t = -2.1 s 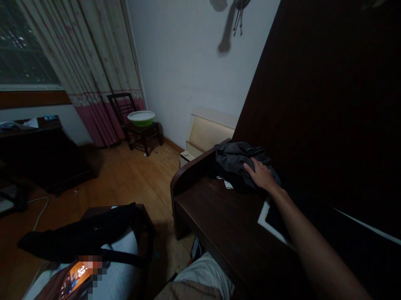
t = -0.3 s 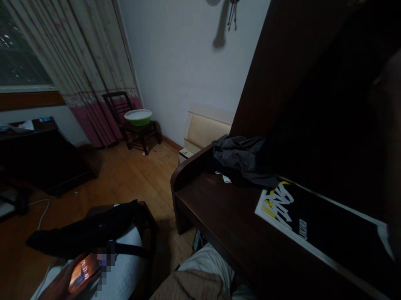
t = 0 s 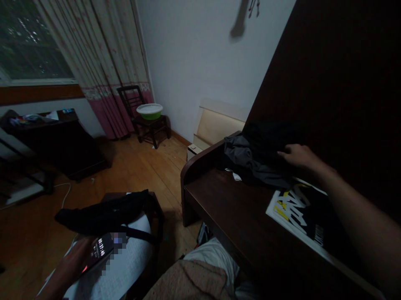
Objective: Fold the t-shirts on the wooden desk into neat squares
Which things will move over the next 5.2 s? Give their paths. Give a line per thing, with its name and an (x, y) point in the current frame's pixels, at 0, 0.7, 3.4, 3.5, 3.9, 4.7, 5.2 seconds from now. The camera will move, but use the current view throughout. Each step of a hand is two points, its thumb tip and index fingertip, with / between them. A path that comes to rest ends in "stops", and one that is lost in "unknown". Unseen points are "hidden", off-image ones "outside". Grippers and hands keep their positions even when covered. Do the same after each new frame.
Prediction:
black t-shirt with white and yellow print: (316, 225) (316, 225) hidden (271, 127) (264, 141) (255, 159) (251, 148)
white t-shirt: (380, 220) (380, 220) (380, 220) (380, 220) (380, 220) (380, 220) (385, 249)
left hand: (91, 251)/(99, 245) (196, 156)/(201, 152) unknown

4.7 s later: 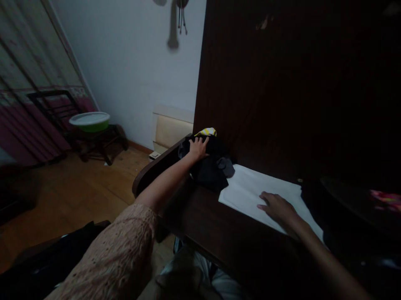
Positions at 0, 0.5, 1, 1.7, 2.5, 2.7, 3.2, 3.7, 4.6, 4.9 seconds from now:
black t-shirt with white and yellow print: (204, 158) (197, 150) (203, 152) stops
white t-shirt: (266, 196) (279, 201) (299, 151) (288, 139) (275, 112) (277, 114) (255, 119) (229, 135) (201, 152) (199, 154)
left hand: (209, 154)/(208, 136) (209, 170)/(219, 171) (304, 189)/(285, 179) (322, 149)/(294, 138) (245, 48)/(229, 65) (237, 70)/(216, 84) (269, 38)/(250, 55) unknown
right hand: (260, 204)/(259, 199) (291, 167)/(289, 168) (331, 57)/(319, 67) (310, 4)/(309, 10) outside outside (306, 17)/(309, 36) (236, 121)/(238, 121) (231, 160)/(233, 157) (213, 158)/(214, 154)

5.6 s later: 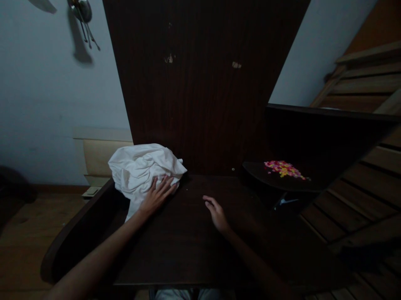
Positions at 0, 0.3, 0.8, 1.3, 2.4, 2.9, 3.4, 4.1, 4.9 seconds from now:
left hand: (167, 198)/(179, 187) (162, 193)/(172, 183) (175, 211)/(181, 205) (167, 216)/(171, 214) (188, 218)/(189, 209) (189, 226)/(192, 208) stops
right hand: (205, 201)/(202, 199) (210, 212)/(207, 210) (182, 200)/(178, 195) (264, 201)/(259, 198) (213, 216)/(209, 208) (199, 224)/(197, 210) unknown

